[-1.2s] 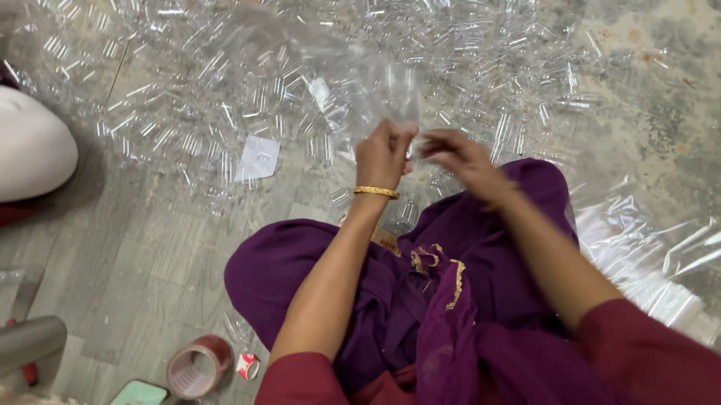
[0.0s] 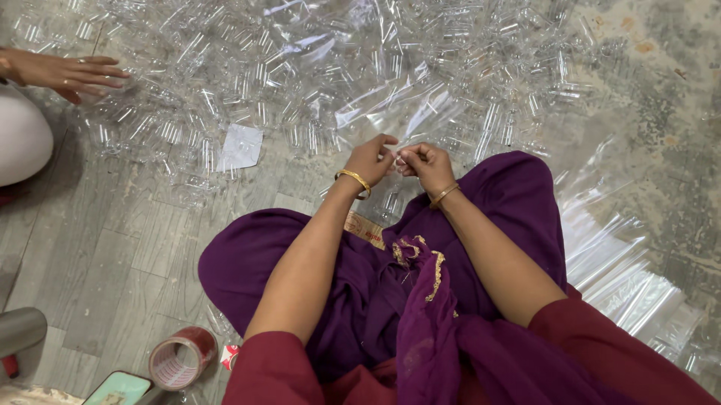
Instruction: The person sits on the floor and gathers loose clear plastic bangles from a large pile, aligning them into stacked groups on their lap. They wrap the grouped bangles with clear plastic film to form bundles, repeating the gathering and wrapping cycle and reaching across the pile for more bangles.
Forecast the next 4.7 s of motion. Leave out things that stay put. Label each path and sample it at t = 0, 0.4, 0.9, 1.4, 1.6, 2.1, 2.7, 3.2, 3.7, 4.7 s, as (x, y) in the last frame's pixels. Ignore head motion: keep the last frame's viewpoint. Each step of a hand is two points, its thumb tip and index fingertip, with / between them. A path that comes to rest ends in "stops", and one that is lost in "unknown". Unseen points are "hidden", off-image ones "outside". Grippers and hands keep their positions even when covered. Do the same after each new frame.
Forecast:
clear plastic bag: (360, 79) (352, 79) (347, 65) (335, 76) (330, 67) (352, 75) (303, 88) (305, 70) (225, 83) (379, 104)
left hand: (393, 154)/(394, 141) (390, 159)/(393, 142) (369, 140)/(384, 93) (355, 127)/(373, 84) (362, 121)/(380, 77) (364, 129)/(380, 82) (341, 142)/(355, 127) (319, 121)/(316, 87) (245, 115)/(230, 71) (382, 151)/(382, 130)
right hand: (401, 146)/(400, 153) (423, 157)/(418, 153) (538, 202)/(554, 182) (503, 217)/(510, 200) (502, 222)/(506, 207) (497, 219)/(499, 207) (511, 260)/(509, 253) (505, 133)/(513, 134) (452, 180)/(468, 168) (422, 154)/(411, 159)

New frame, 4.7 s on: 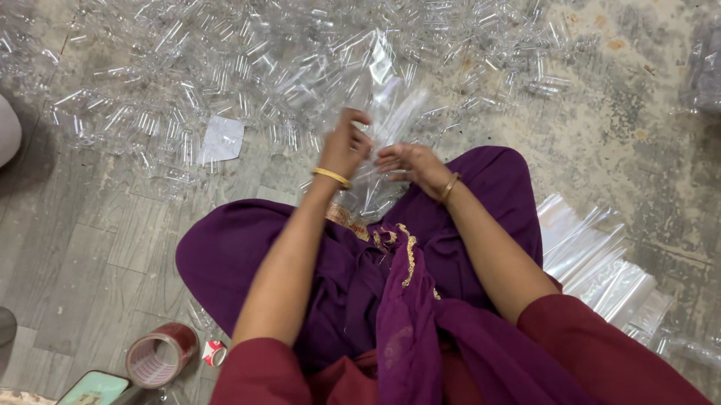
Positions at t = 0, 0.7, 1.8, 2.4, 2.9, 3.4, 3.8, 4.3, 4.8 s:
clear plastic bag: (360, 96) (393, 65) (381, 56) (380, 73) (446, 73) (531, 153) (529, 194) (375, 263) (375, 292)
left hand: (364, 143)/(364, 122) (352, 133)/(358, 124) (388, 127)/(374, 127) (353, 130)/(367, 120) (380, 128)/(396, 86) (552, 298)/(647, 262) (352, 42)/(340, 56) (263, 91)/(241, 71) (311, 134)/(309, 117)
right hand: (403, 146)/(393, 152) (397, 164)/(400, 140) (391, 128)/(390, 133) (391, 120)/(405, 112) (399, 134)/(378, 118) (415, 41)/(407, 17) (348, 72)/(346, 77) (302, 308)/(256, 286) (422, 219)/(414, 221)

